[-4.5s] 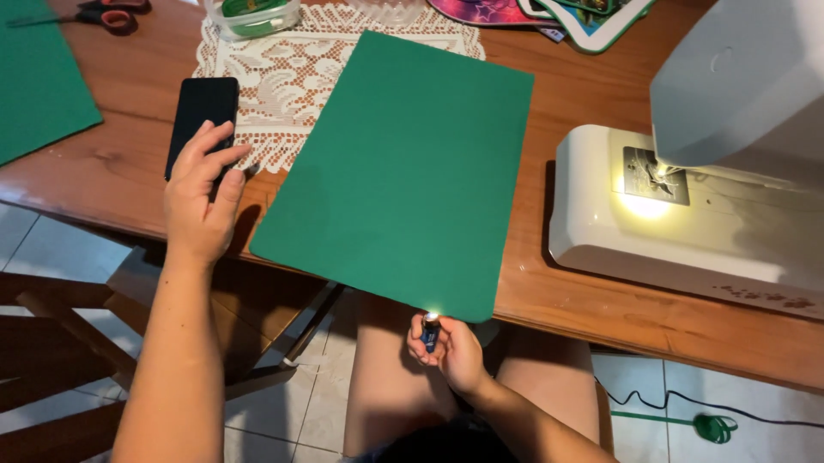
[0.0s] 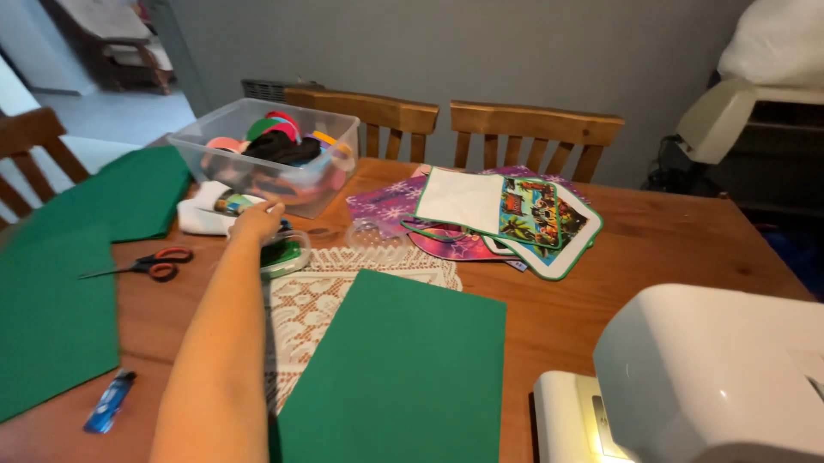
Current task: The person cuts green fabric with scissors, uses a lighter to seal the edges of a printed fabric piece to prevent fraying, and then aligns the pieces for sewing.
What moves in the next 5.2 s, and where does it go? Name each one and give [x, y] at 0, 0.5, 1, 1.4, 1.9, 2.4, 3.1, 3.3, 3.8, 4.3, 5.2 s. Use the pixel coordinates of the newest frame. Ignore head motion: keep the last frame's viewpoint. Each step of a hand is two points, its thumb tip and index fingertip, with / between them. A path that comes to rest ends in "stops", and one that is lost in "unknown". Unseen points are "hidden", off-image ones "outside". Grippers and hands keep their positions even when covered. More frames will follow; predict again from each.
white fabric with jungle print: [225, 210] [242, 173] [273, 261] outside outside outside outside outside outside outside [385, 419]
left hand: [285, 202]/[276, 204] [227, 127]/[223, 121] [156, 194]/[116, 167] outside outside outside outside outside outside outside outside

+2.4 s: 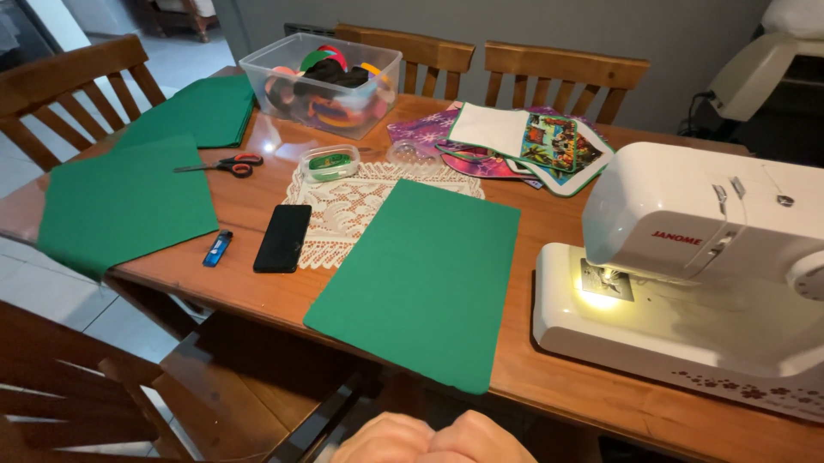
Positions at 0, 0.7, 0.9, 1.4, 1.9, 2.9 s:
white fabric with jungle print: [419, 452] outside outside outside [372, 370] [420, 252]
left hand: [437, 458]/outside outside outside [326, 453]/[352, 442] [244, 218]/[266, 217] [311, 294]/[326, 288]
right hand: [450, 450]/outside outside outside [521, 454]/[516, 459] [584, 232]/[556, 221] [480, 362]/[477, 347]

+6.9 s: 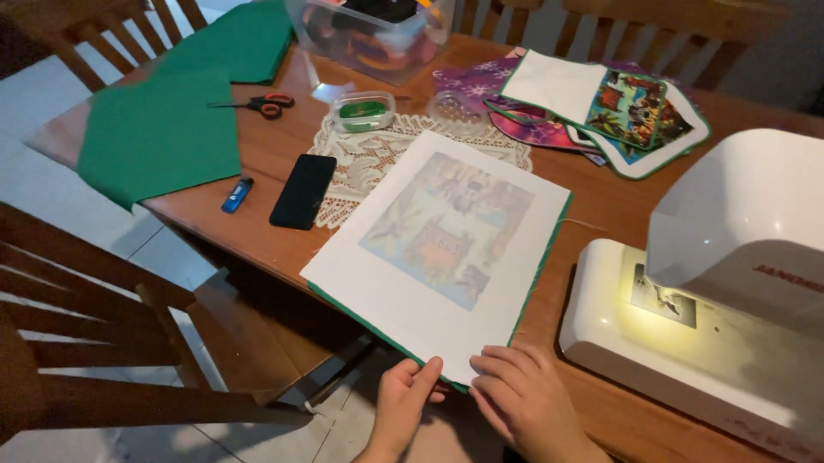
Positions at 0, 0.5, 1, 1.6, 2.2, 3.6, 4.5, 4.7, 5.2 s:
green rectangular fabric piece: [373, 331] [368, 326] [517, 302] outside [787, 426] outside outside outside outside
white fabric with jungle print: [444, 238] [445, 241] [447, 245] outside [703, 462] outside outside outside outside
left hand: [439, 361]/[435, 384] [435, 351]/[418, 381] [374, 272]/[359, 249] outside/[651, 457] [582, 371]/[611, 338] [653, 278]/[625, 265] [582, 236]/[560, 235] [577, 242]/[555, 239] [624, 275]/[594, 272]

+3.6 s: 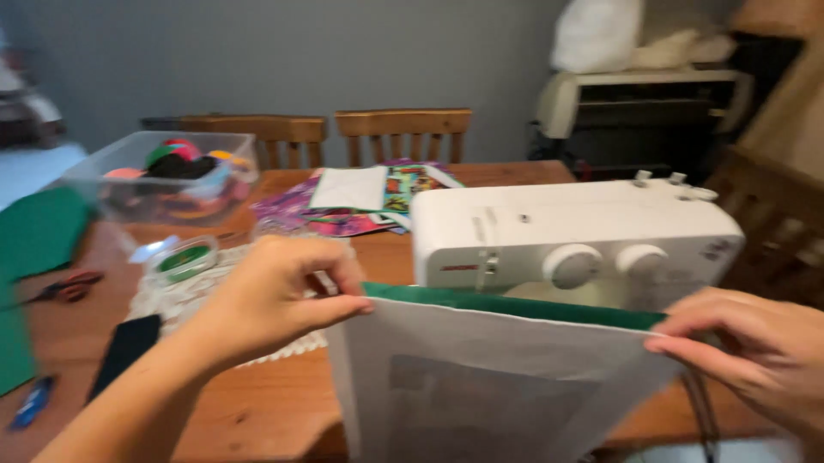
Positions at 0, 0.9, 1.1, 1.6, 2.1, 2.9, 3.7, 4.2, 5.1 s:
green rectangular fabric piece: [509, 306] [478, 297] [474, 302] [503, 314] [388, 288] hidden hidden hidden hidden
white fabric with jungle print: [489, 392] [485, 384] [486, 390] [493, 397] [495, 389] [474, 261] [497, 255] [515, 255] [510, 305]
left hand: [369, 305]/[345, 304] [335, 295]/[321, 301] [332, 301]/[318, 305] [354, 310]/[336, 317] [359, 297]/[342, 298] [346, 126]/[347, 126] [337, 94]/[345, 87] [373, 111]/[384, 103] [367, 164]/[372, 162]
right hand: [655, 348]/[658, 335] [663, 338]/[661, 328] [655, 342]/[660, 334] [668, 353]/[674, 342] [680, 326]/[674, 288] [650, 155]/[650, 148] [710, 123]/[698, 118] [744, 122]/[717, 109] [724, 198]/[707, 192]

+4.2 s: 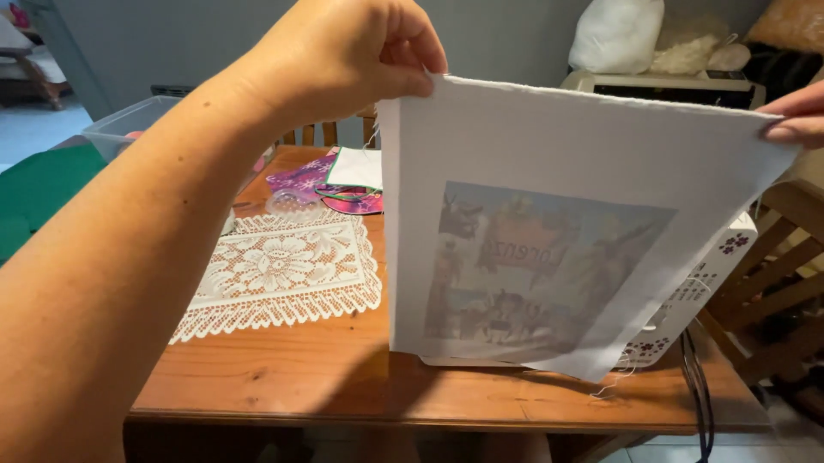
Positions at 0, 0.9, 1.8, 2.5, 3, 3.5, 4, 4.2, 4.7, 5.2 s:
green rectangular fabric piece: hidden hidden [539, 300] [550, 315] [540, 327] [397, 353] [426, 370] [439, 355] [456, 357] [405, 375]
white fabric with jungle print: [534, 244] [536, 286] [516, 358] [529, 364] [526, 375] [356, 392] [442, 405] [452, 395] [464, 400] [446, 406]
left hand: [421, 88]/[432, 81] [409, 141]/[414, 138] [379, 266]/[383, 274] [388, 282]/[388, 286] [383, 288]/[388, 294] [389, 262]/[387, 262] [418, 353]/[436, 335] [437, 370]/[457, 349] [439, 373]/[460, 361] [425, 371]/[420, 338]
right hand: [767, 131]/[741, 118] [751, 197]/[735, 191] [693, 353]/[680, 325] [706, 366]/[693, 346] [697, 399]/[686, 379] unknown

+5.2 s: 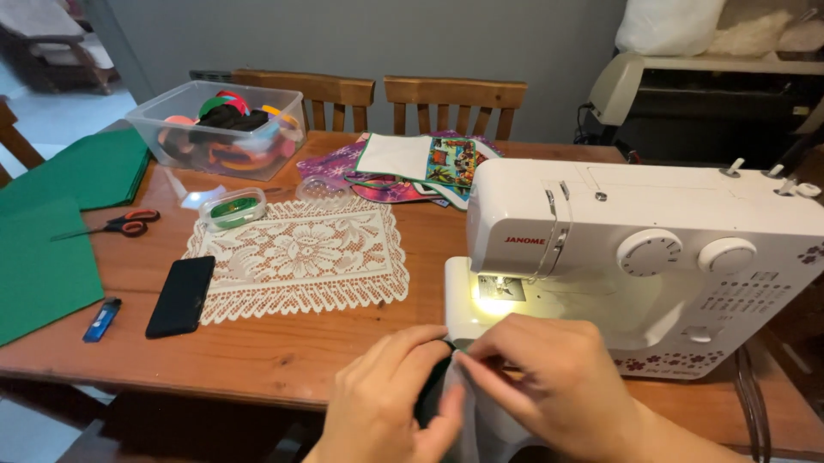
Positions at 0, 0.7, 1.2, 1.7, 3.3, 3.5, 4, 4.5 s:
green rectangular fabric piece: [433, 386] [436, 374] [513, 297] [523, 256] hidden outside outside hidden
white fabric with jungle print: [476, 424] [474, 416] [526, 381] [539, 355] [644, 174] [629, 178] [597, 185] [604, 190]
left hand: [455, 382]/[451, 347] [374, 408]/[394, 401] [349, 326]/[359, 322] [368, 264]/[360, 268] outside outside outside unknown
right hand: [460, 360]/[479, 369] [565, 363]/[570, 357] [740, 302]/[735, 295] [763, 296]/[768, 289] outside outside outside outside

